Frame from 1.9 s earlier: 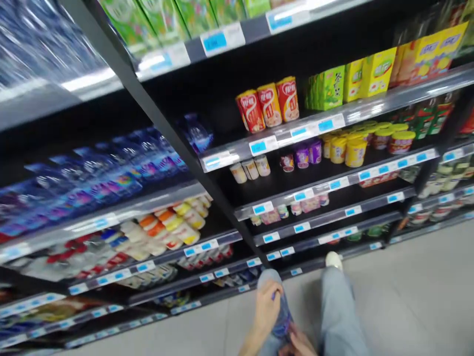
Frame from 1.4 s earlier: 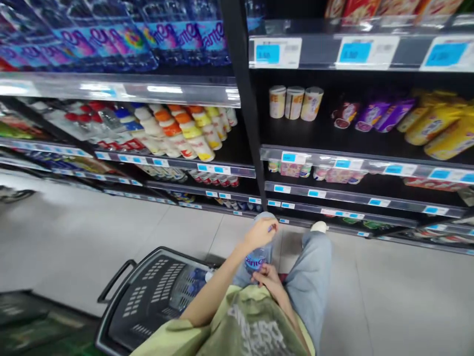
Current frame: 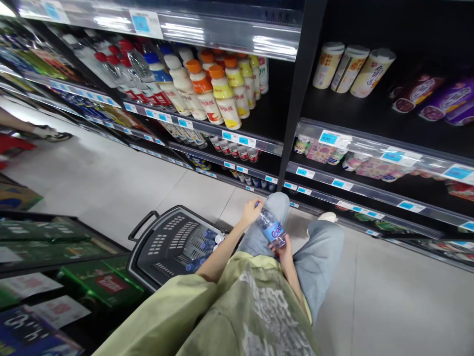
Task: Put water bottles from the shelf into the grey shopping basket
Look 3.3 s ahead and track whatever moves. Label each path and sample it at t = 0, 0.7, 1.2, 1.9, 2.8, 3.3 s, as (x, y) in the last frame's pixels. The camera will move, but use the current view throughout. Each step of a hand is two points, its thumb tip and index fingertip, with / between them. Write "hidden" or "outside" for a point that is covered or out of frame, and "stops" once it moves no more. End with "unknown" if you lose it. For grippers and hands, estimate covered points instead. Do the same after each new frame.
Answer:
clear water bottle with blue and purple label: (271, 227) (270, 229) (261, 235) (239, 233) (191, 258) (199, 260)
left hand: (260, 205)/(263, 207) (258, 206)/(260, 210) (247, 214)/(246, 219) (215, 217)/(213, 224) (186, 253)/(182, 256) (196, 258)/(193, 262)
right hand: (288, 233)/(276, 240) (284, 235)/(276, 239) (268, 253)/(276, 236) (267, 249)/(273, 237) (272, 251)/(277, 247) (268, 249)/(274, 246)

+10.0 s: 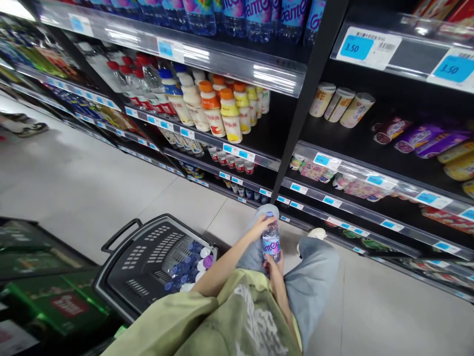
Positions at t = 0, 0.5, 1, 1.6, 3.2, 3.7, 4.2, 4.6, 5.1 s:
clear water bottle with blue and purple label: (271, 239) (271, 242) (267, 240) (275, 241) (229, 238) (166, 258) (168, 260) (178, 253) (187, 260)
left hand: (277, 218)/(275, 222) (273, 215)/(273, 220) (272, 214)/(272, 219) (273, 216)/(270, 219) (206, 232)/(202, 239) (153, 256)/(148, 262) (161, 256)/(158, 260) (174, 251)/(169, 254) (187, 247)/(186, 244)
right hand: (267, 253)/(272, 251) (282, 249)/(262, 261) (266, 254)/(267, 256) (278, 253)/(287, 247) (267, 255)/(267, 256) (267, 256)/(267, 260) (254, 261)/(255, 258) (249, 257)/(250, 256) (243, 254)/(243, 253)

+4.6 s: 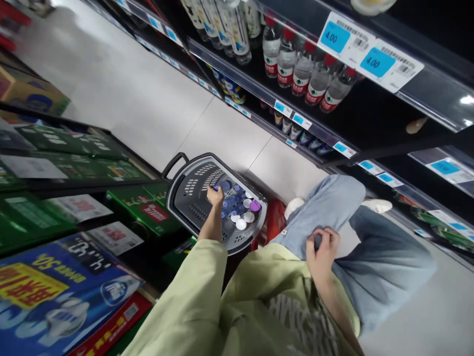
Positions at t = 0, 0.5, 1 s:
clear water bottle with blue and purple label: (224, 188) (232, 196) (231, 196)
left hand: (219, 186)/(216, 187) (231, 184)/(229, 180) (234, 181)/(231, 179)
right hand: (312, 236)/(313, 234) (304, 228)/(303, 227) (302, 224)/(301, 224)

